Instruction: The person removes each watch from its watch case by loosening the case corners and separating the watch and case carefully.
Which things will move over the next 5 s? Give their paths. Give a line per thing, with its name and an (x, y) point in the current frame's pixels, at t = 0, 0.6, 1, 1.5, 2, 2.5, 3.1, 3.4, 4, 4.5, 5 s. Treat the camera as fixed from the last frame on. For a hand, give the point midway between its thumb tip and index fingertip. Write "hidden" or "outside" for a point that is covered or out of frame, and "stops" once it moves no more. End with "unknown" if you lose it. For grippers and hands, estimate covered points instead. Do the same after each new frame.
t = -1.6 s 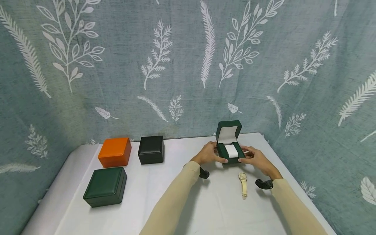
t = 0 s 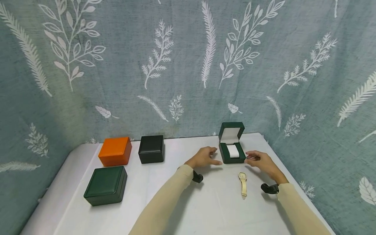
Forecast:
left hand: (214, 155) (200, 163) (195, 174) (188, 189) (183, 189) (159, 175) (120, 168) (99, 168) (85, 175) (85, 182) (86, 182)
right hand: (240, 157) (231, 161) (216, 170) (208, 185) (205, 188) (191, 186) (162, 184) (152, 186) (137, 192) (127, 193) (120, 193)

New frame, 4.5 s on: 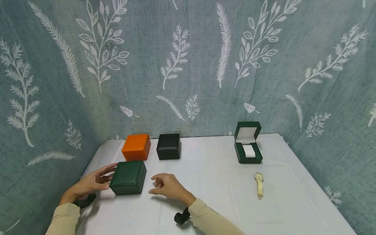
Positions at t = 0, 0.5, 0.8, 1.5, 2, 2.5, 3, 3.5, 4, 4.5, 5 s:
large green leather watch box: (128, 178) (128, 178) (128, 178) (128, 176) (130, 177) (139, 176) (155, 175) (170, 175) (185, 178) (193, 183) (200, 185)
left hand: (110, 173) (111, 173) (112, 173) (113, 173) (114, 173) (123, 171) (139, 171) (155, 170) (169, 173) (178, 177) (184, 179)
right hand: (146, 185) (140, 185) (137, 185) (136, 183) (138, 182) (148, 181) (164, 179) (179, 179) (193, 182) (201, 187) (207, 190)

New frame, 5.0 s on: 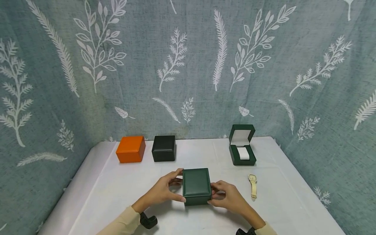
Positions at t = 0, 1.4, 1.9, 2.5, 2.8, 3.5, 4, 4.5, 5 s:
left hand: (180, 180) (185, 186) (187, 188) stops
right hand: (203, 192) (209, 184) (205, 184) (204, 184) (204, 182) (204, 176) (205, 172) (206, 166) (208, 166)

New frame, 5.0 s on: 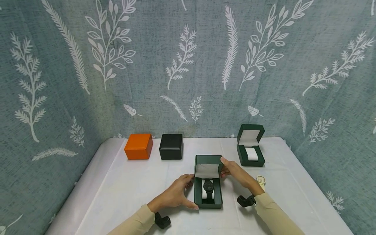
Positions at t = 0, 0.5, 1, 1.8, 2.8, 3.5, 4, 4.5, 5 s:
left hand: (192, 188) (192, 189) (192, 189) (192, 189) (192, 188) (192, 186) (198, 188) (201, 187) (202, 189)
right hand: (216, 166) (216, 164) (217, 164) (214, 180) (213, 188) stops

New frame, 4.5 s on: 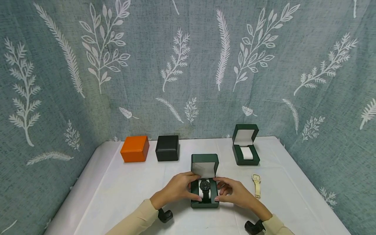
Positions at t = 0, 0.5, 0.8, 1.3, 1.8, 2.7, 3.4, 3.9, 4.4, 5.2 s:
right hand: (209, 188) (209, 188) (209, 187) (209, 187) (209, 187) (210, 184) (204, 182) stops

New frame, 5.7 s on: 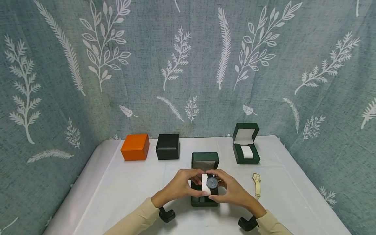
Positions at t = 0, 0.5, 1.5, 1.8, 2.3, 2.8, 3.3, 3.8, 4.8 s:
black wristwatch: (212, 183) (213, 185) (227, 183) (230, 182) (232, 182) (235, 181) (234, 179) (237, 179) (238, 184)
right hand: (203, 183) (204, 184) (218, 181) (221, 181) (223, 181) (227, 180) (229, 176) (232, 176) (223, 177)

